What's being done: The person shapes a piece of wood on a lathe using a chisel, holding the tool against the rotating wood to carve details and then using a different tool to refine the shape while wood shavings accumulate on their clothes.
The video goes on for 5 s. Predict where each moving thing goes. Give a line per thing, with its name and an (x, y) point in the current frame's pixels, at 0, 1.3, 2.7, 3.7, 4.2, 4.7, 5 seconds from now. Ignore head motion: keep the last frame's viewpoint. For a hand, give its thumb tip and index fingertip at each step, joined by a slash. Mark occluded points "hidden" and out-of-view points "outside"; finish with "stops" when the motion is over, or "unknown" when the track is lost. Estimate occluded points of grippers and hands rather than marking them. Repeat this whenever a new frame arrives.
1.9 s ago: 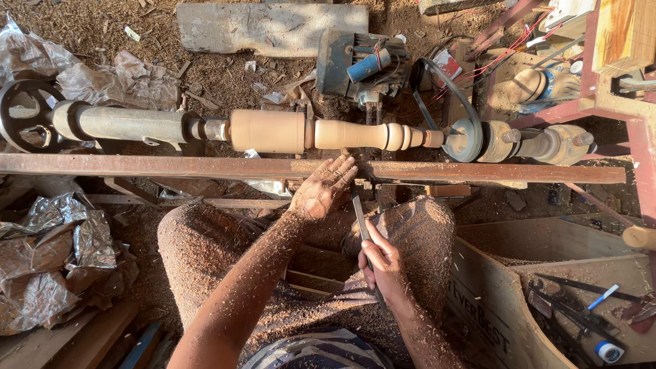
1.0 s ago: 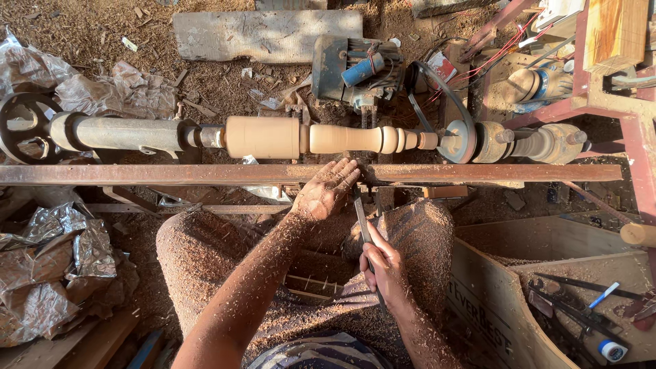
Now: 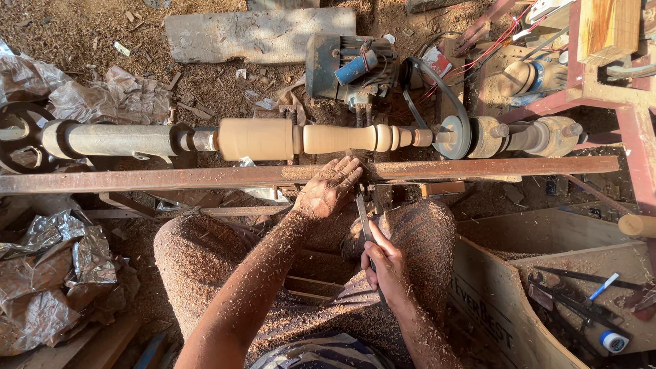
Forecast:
long flat metal chisel: (367, 233) (366, 228) (351, 226) (380, 243) (341, 228) stops
left hand: (345, 191)/(361, 167) (351, 190)/(367, 166) (346, 186)/(367, 169) (346, 228)/(350, 201) (321, 193)/(333, 166) (317, 196)/(331, 169) (315, 195)/(329, 169)
right hand: (368, 246)/(372, 220) (367, 244)/(372, 219) (345, 246)/(356, 222) (377, 262)/(386, 238) (342, 243)/(346, 217) (338, 245)/(343, 220) (336, 245)/(340, 220)

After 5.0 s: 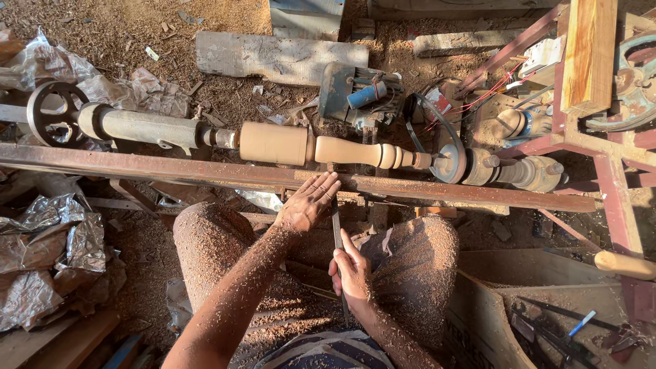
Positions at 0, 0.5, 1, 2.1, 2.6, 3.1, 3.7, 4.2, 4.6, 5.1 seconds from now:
long flat metal chisel: (338, 239) (347, 237) (355, 239) stops
left hand: (321, 205)/(338, 180) (331, 204)/(348, 180) (337, 204)/(355, 180) (337, 207)/(353, 182) (341, 208)/(357, 182) (343, 208)/(361, 181) (348, 208)/(365, 181) (350, 205)/(368, 180) (347, 208)/(362, 184) (338, 208)/(354, 181)
right hand: (337, 254)/(342, 231) (347, 254)/(352, 231) (355, 254)/(358, 231) (357, 258)/(360, 234) (358, 258)/(361, 234) (360, 258)/(363, 235) (363, 256)/(366, 233) (363, 256)/(367, 232) (362, 259)/(364, 235) (359, 257)/(362, 232)

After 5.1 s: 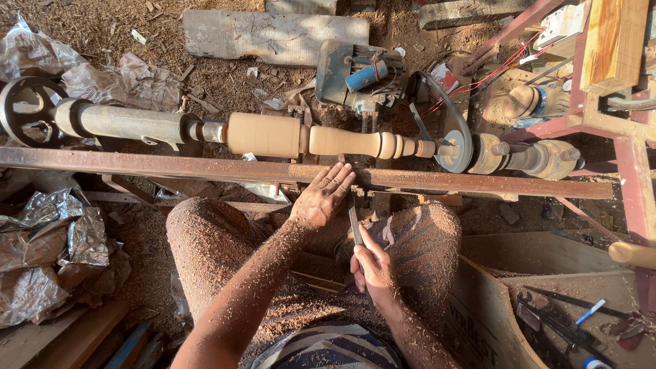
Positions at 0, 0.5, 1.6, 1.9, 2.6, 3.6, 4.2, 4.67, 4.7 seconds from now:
long flat metal chisel: (357, 232) (358, 231) (361, 232) (358, 232) (348, 231) (341, 230) stops
left hand: (335, 199)/(351, 171) (339, 199)/(357, 171) (348, 197)/(366, 171) (346, 197)/(367, 174) (331, 196)/(343, 170) (323, 194)/(340, 168) (327, 191)/(344, 166) stops
right hand: (357, 250)/(360, 224) (358, 250)/(362, 224) (360, 251)/(366, 226) (357, 251)/(364, 227) (349, 250)/(352, 224) (341, 248)/(346, 222) stops

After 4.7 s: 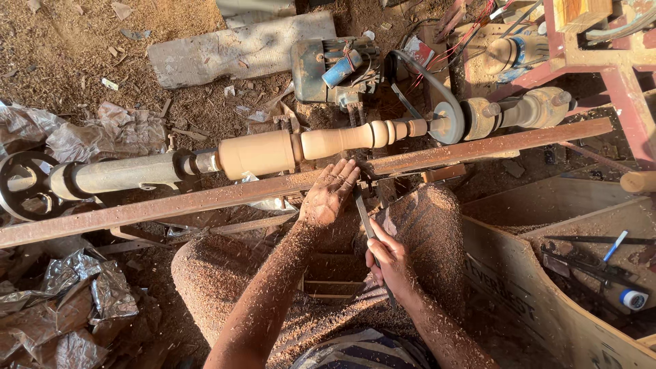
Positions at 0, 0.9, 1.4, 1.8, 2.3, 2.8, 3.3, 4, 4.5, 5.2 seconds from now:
long flat metal chisel: (368, 228) (369, 221) (369, 222) (368, 225) (365, 227) (361, 227) (362, 229) (365, 227) (372, 226) (385, 221)
left hand: (344, 195)/(357, 167) (349, 191)/(362, 163) (347, 190)/(364, 163) (347, 189)/(366, 163) (352, 187)/(370, 165) (350, 188)/(373, 167) (356, 188)/(375, 166) (358, 189)/(374, 166) (356, 189)/(373, 163) (358, 189)/(372, 159)
right hand: (371, 243)/(371, 217) (372, 239)/(372, 215) (371, 238)/(372, 214) (369, 239)/(373, 214) (365, 243)/(370, 219) (358, 243)/(366, 220) (358, 244)/(366, 221) (364, 241)/(371, 218) (371, 240)/(375, 215) (386, 236)/(387, 211)

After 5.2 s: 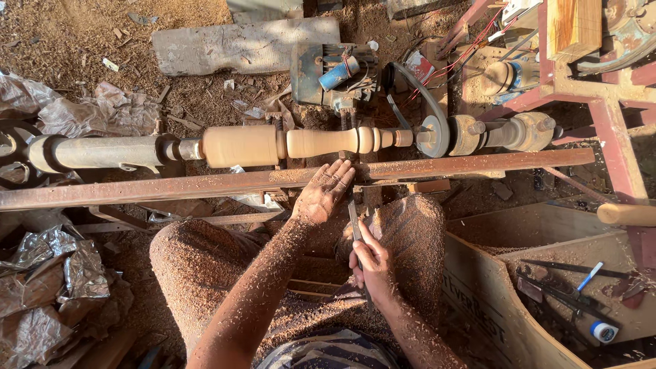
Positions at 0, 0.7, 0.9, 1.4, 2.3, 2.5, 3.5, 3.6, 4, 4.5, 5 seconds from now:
long flat metal chisel: (357, 230) (348, 237) (349, 236) (351, 235) (359, 232) (362, 231) (371, 228) (368, 229) (366, 231) (363, 231) (357, 232)
left hand: (335, 195)/(351, 166) (341, 196)/(362, 173) (343, 196)/(362, 173) (345, 198)/(363, 172) (345, 197)/(361, 170) (347, 197)/(361, 168) (348, 192)/(360, 164) (350, 193)/(363, 165) (354, 195)/(365, 167) (346, 195)/(359, 170) (338, 197)/(351, 168)
right hand: (356, 245)/(360, 220) (345, 249)/(354, 226) (346, 248)/(355, 225) (349, 249)/(359, 226) (359, 247)/(365, 222) (362, 246)/(367, 220) (373, 244)/(376, 217) (371, 245)/(374, 218) (368, 245)/(371, 219) (364, 246)/(368, 220) (359, 248)/(361, 222)

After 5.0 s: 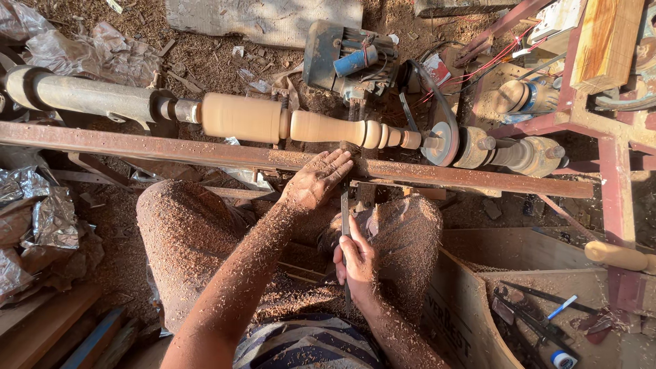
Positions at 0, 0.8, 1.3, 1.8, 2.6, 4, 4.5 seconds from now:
long flat metal chisel: (345, 225) (347, 223) (349, 222) (347, 222) (342, 222) (331, 224) (325, 223)
left hand: (332, 186)/(351, 159) (333, 183)/(351, 158) (335, 183)/(355, 160) (338, 183)/(359, 160) (337, 182)/(359, 161) (319, 188)/(336, 159) (310, 183)/(329, 158)
right hand: (345, 241)/(351, 216) (346, 241)/(351, 215) (347, 239)/(355, 214) (347, 240)/(355, 214) (338, 239)/(351, 215) (328, 243)/(335, 216) (322, 242)/(330, 215)

